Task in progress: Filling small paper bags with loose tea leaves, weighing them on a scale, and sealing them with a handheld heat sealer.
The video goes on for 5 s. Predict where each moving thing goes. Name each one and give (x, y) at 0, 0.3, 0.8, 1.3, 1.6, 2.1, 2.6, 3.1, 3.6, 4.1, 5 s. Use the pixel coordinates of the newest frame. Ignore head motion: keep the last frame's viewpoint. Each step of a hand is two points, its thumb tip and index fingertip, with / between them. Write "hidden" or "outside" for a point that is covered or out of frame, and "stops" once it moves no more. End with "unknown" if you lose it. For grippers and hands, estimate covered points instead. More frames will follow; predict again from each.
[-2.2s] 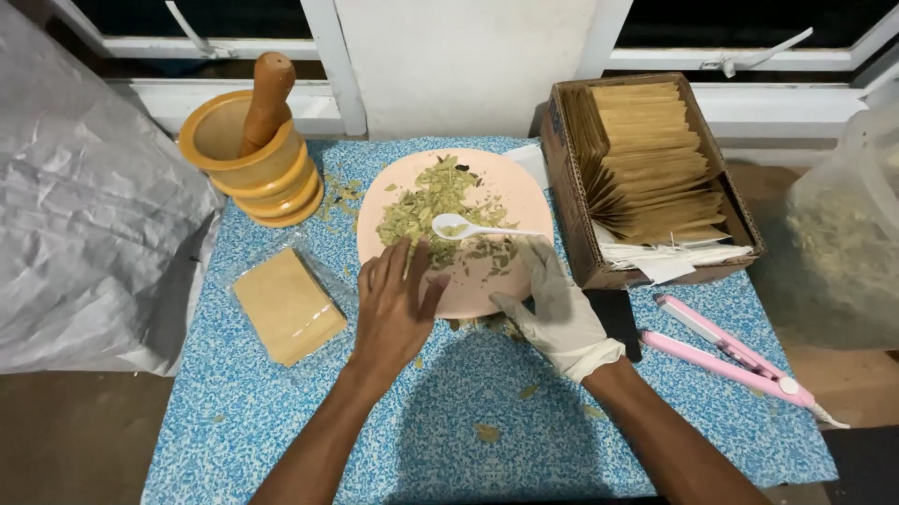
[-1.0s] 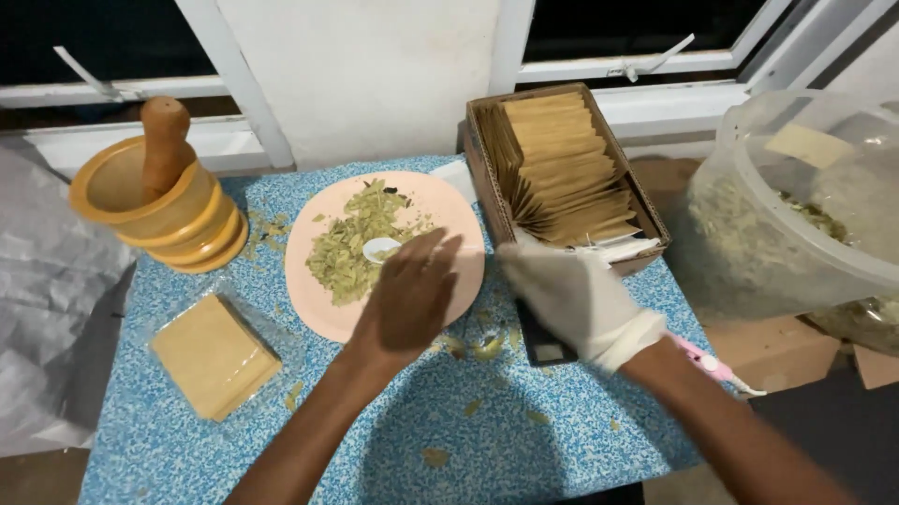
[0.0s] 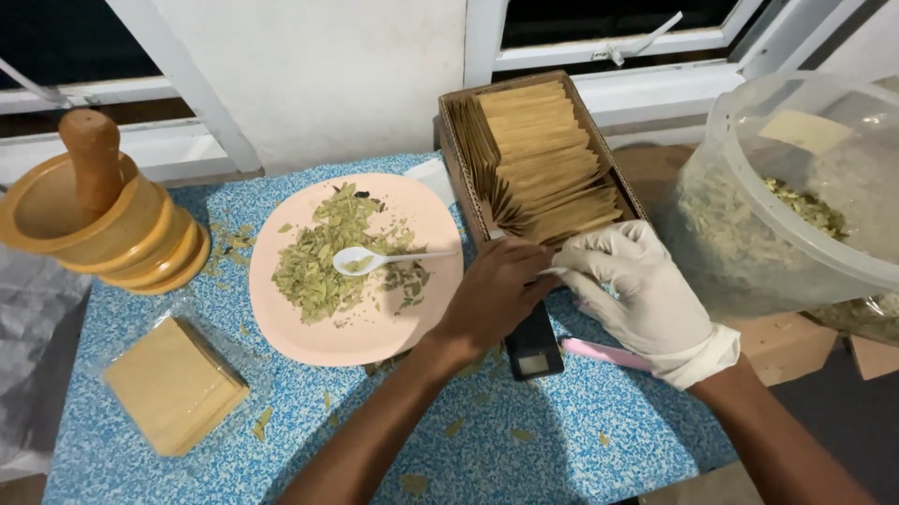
small white tea bag: (553, 271) (555, 264) (411, 313) (390, 336) (391, 349) (395, 359) (389, 368) (392, 364) (405, 347) (414, 345) (399, 355)
left hand: (558, 274)/(557, 263) (560, 281)/(562, 241) (422, 319)/(411, 292) (376, 324)/(375, 326) (366, 320)/(373, 324) (361, 319)/(377, 333) (379, 334)/(389, 339) (364, 327)/(378, 334) (366, 331)/(380, 324) (370, 333)/(385, 331) (397, 342)/(389, 328)
right hand: (564, 271)/(554, 267) (577, 244)/(556, 253) (410, 289)/(400, 283) (406, 303)/(404, 316) (405, 323)/(395, 324) (405, 330)/(400, 312) (373, 353)/(382, 323) (391, 341)/(389, 322) (394, 322)/(394, 308) (399, 315)/(400, 303) (384, 329)/(389, 318)

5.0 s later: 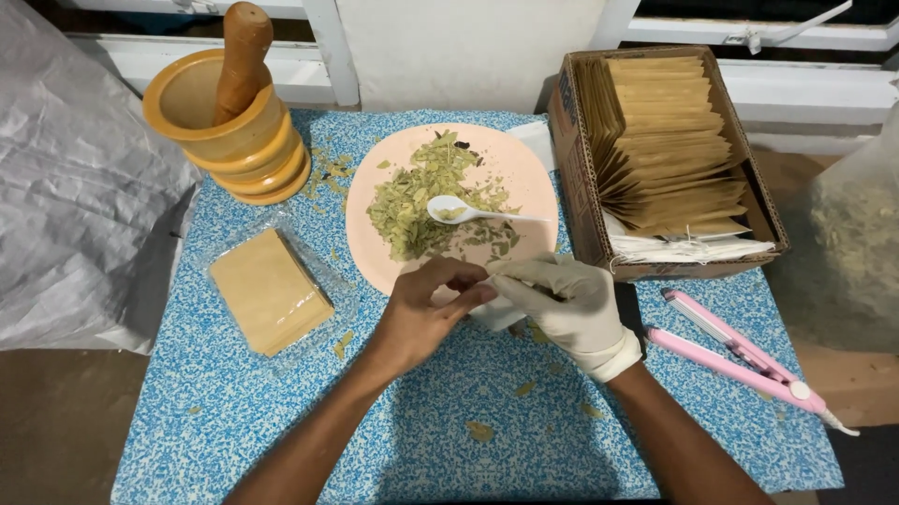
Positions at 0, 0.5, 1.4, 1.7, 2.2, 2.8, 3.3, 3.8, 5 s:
small white tea bag: (496, 306) (493, 310) (494, 307) (495, 298) (492, 305) (491, 307) (493, 304) (496, 289) (490, 276)
left hand: (492, 293)/(484, 279) (488, 288)/(484, 281) (487, 282)/(485, 273) (487, 284)/(485, 275) (479, 284)/(480, 276) (481, 284)/(480, 278) (481, 287)/(477, 282) (481, 283)/(478, 278) (467, 274)/(463, 259)
right hand: (491, 277)/(497, 267) (497, 267)/(504, 257) (495, 270)/(498, 254) (502, 268)/(503, 257) (508, 265)/(509, 253) (513, 261)/(512, 248) (518, 258)/(514, 246) (526, 253)/(520, 242) (495, 261)/(530, 205)

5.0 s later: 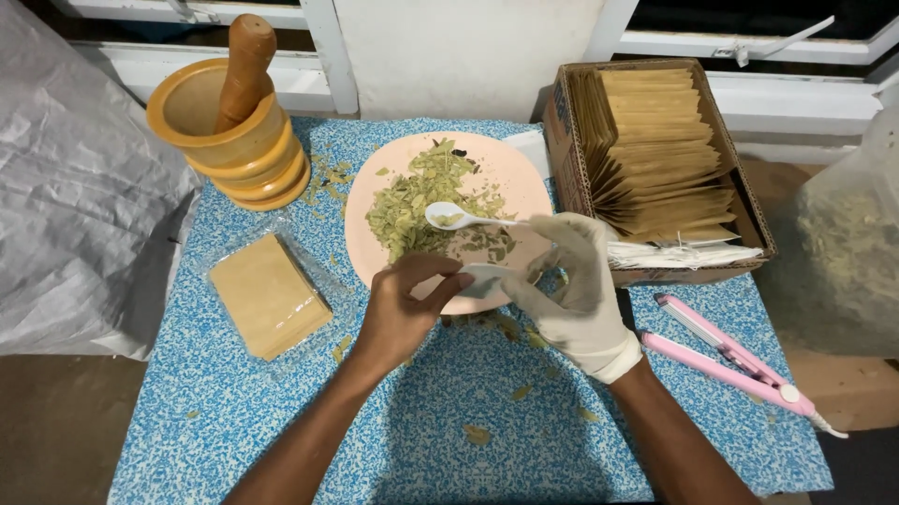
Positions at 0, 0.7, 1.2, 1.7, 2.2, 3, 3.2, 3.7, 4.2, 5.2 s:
small white tea bag: (487, 282) (487, 281) (484, 278) (476, 259) (463, 259) (471, 272) (470, 273) (490, 284) (490, 304) (488, 307)
pink handheld heat sealer: (729, 358) (729, 358) (721, 356) (707, 349) (548, 246) (569, 259) (565, 261) (547, 280) (546, 285) (547, 290)
left hand: (465, 280)/(461, 265) (466, 284)/(464, 269) (463, 281)/(464, 264) (454, 262)/(454, 249) (445, 258)/(441, 252) (451, 273)/(445, 270) (450, 275)/(447, 270) (469, 292)/(466, 286) (470, 297)/(469, 293) (474, 299)/(469, 298)
right hand: (493, 267)/(527, 212) (650, 385)/(696, 310) (680, 364)/(706, 315) (677, 364)/(691, 303) (513, 277)/(545, 212) (532, 301)/(548, 219) (519, 300)/(519, 222) (525, 317)/(532, 255) (509, 319)/(529, 276) (518, 312)/(536, 285)

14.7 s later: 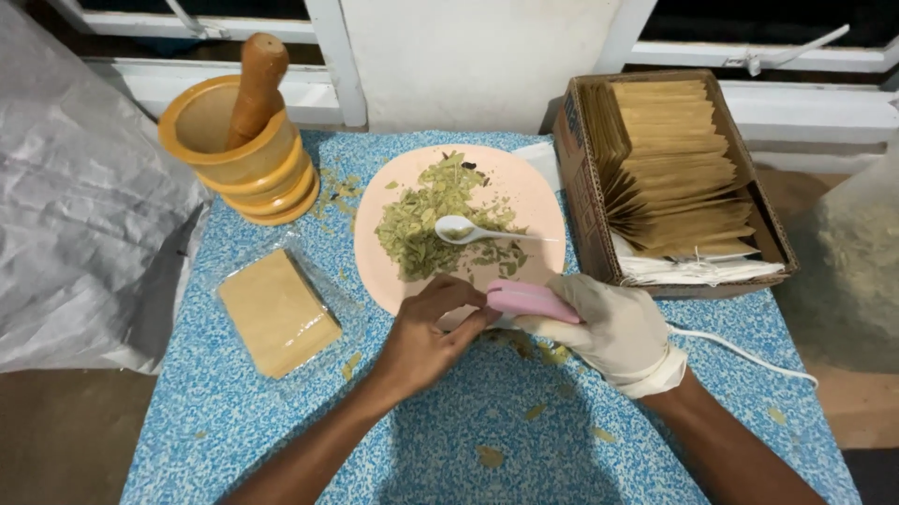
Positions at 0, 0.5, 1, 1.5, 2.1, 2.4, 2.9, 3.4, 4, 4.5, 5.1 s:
small white tea bag: (503, 320) (505, 306) (502, 296) (504, 299) (506, 299) (490, 277) (502, 283) (491, 297) (489, 297) (406, 234) (393, 231)
pink handheld heat sealer: (570, 307) (583, 294) (711, 371) (744, 362) (744, 371) stops
left hand: (489, 316)/(487, 305) (484, 295)/(479, 293) (486, 300)/(485, 288) (486, 305)/(485, 288) (484, 297)/(480, 294) (468, 278)/(460, 282) (495, 306)/(464, 253) (485, 326)/(494, 317) (480, 318)/(487, 311) (404, 254)/(409, 251) (383, 239)/(386, 241)
right hand: (526, 320)/(553, 307) (539, 315)/(557, 291) (663, 406)/(680, 317) (702, 380)/(725, 312) (562, 345)/(576, 256) (469, 293)/(463, 254) (495, 283)/(495, 271) (493, 305)/(492, 297) (474, 312)/(470, 297) (421, 328)/(425, 326) (306, 344)/(312, 349)

